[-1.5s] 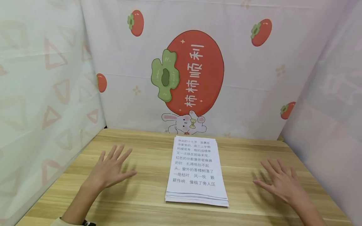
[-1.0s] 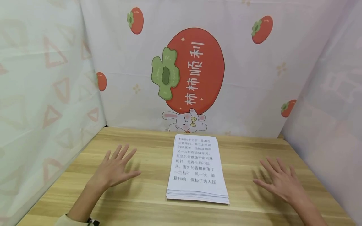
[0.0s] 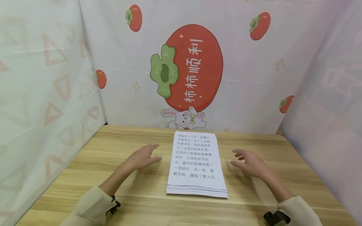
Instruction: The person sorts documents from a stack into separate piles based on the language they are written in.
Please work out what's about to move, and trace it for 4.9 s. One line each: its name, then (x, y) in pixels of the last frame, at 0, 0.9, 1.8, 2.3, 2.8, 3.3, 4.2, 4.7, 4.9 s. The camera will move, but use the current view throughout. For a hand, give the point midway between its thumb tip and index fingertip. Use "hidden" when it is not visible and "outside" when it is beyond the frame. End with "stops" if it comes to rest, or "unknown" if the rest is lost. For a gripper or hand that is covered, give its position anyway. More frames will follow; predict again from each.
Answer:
white sheet with Chinese text: (196, 157) (197, 157) (197, 158) (198, 159) (196, 157) (196, 157) (170, 148) (156, 147) (151, 148)
left hand: (159, 152) (174, 155) (172, 154) (172, 154) (171, 153) (174, 157) (145, 145) (131, 143) (127, 143)
right hand: (232, 158) (222, 154) (222, 153) (220, 156) (218, 156) (217, 153) (192, 148) (180, 150) (177, 150)

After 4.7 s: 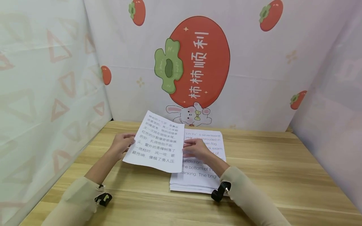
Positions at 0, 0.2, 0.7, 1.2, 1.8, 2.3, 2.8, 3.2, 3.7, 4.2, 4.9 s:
white sheet with Chinese text: (159, 143) (154, 143) (147, 148) (145, 151) stops
left hand: (135, 138) (130, 138) (124, 140) (121, 144) (121, 144) (129, 143) (143, 144) (154, 145) (163, 147) (169, 149) (172, 149)
right hand: (183, 147) (179, 146) (173, 147) (170, 148) (169, 148) (170, 150) (182, 150) (200, 147) (222, 147) (230, 154) (228, 156)

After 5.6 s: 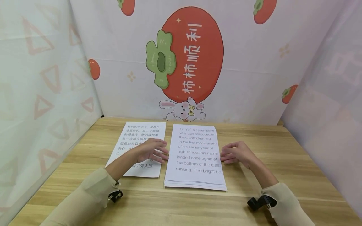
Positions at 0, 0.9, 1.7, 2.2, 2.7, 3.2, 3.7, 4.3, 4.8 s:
white sheet with English text: (195, 152) (195, 154) (195, 153) (197, 151) (205, 145) (222, 141) (234, 143) (246, 151) (251, 151)
left hand: (166, 145) (166, 143) (170, 149) (173, 149) (180, 147) (196, 145) (208, 143) (224, 151) (230, 156)
right hand: (223, 150) (219, 151) (217, 153) (221, 151) (230, 148) (246, 144) (258, 144) unknown

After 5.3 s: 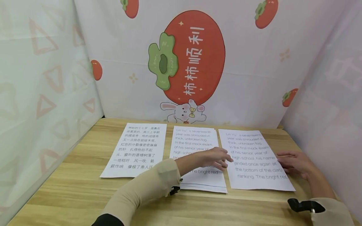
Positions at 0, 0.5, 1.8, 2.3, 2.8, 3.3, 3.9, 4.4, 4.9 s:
left hand: (232, 159) (231, 159) (197, 149) (183, 147) (172, 145) (166, 145) stops
right hand: (278, 159) (282, 156) (237, 148) (226, 151) stops

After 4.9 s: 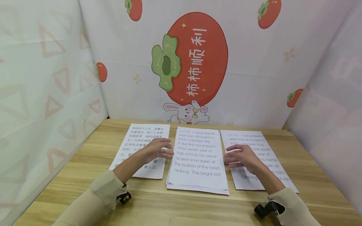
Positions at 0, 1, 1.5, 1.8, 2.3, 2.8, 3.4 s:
white sheet with English text: (198, 156) (199, 156) (200, 154) (204, 151) (213, 149) (223, 147) (234, 150)
left hand: (170, 145) (177, 149) (178, 150) (180, 150) (188, 148) (197, 147) (209, 147)
right hand: (227, 153) (221, 155) (225, 153) (230, 151) (239, 148) (249, 148) (260, 148)

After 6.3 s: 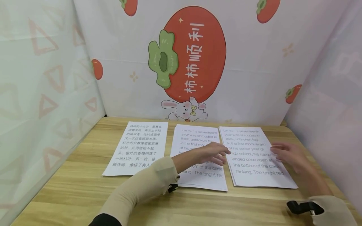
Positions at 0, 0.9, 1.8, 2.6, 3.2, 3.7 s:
left hand: (231, 154) (196, 146) (175, 142) (170, 145) stops
right hand: (273, 147) (236, 150) (227, 151) (227, 152) (227, 151) (224, 151)

